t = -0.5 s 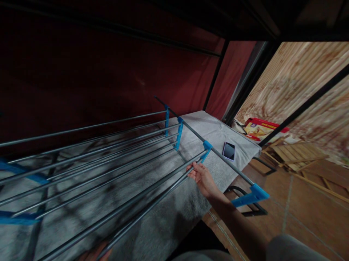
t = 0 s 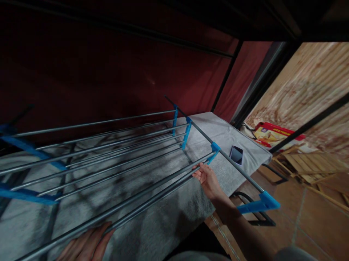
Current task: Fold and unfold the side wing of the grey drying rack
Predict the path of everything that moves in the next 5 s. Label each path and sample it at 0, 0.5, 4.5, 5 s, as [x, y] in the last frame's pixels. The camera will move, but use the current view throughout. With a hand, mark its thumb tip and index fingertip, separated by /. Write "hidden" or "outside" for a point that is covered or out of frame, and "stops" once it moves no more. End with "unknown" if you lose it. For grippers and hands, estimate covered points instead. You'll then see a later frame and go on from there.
grey metal rod: [158, 196] [152, 207] [146, 214] [146, 214]
right hand: [201, 163]/[200, 167] [194, 175]/[193, 175] unknown

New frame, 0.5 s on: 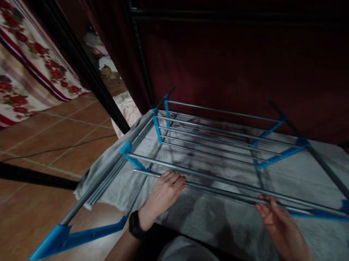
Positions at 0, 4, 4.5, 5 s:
grey metal rod: [213, 191] [205, 191] [202, 191] [202, 190]
left hand: [186, 185]/[187, 181] [186, 189]/[188, 186] [177, 186]/[182, 183] [177, 185]/[182, 182]

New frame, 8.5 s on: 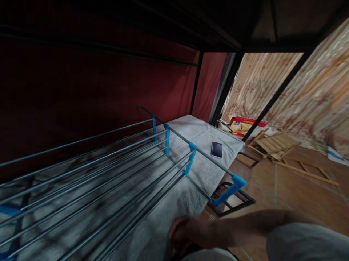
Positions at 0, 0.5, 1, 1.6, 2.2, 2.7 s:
grey metal rack with blue connectors: [115, 178] [115, 178] [115, 178] [115, 178] [115, 191] [115, 193]
grey metal rod: hidden hidden [116, 241] [117, 239] [109, 245] [102, 253]
right hand: [172, 242]/[172, 240] [167, 206]/[166, 204] [141, 224]/[135, 219] [140, 217]/[140, 212] [133, 224]/[133, 227] outside

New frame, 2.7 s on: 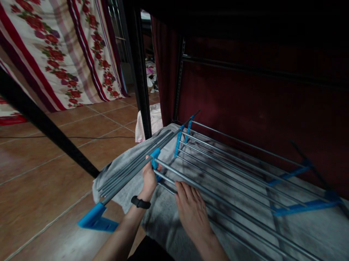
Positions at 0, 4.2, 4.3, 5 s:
grey metal rod: [208, 205] [207, 202] [208, 201] [212, 197]
left hand: [151, 156]/[155, 167] [152, 154]/[160, 161] [151, 154]/[159, 160] [148, 148]/[157, 162]
right hand: [180, 196]/[176, 184] [162, 176]/[159, 167] [162, 181]/[159, 169] [180, 177]/[176, 172]

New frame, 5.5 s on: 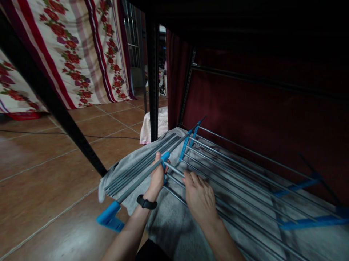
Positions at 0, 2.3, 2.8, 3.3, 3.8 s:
grey metal rack with blue connectors: [226, 186] hidden [235, 185] [223, 183] [226, 185]
grey metal rod: [218, 203] [239, 219] [225, 216] stops
right hand: [188, 181]/[183, 175] [279, 239]/[285, 241] outside/[245, 244] [261, 259]/[250, 244] outside/[245, 255]

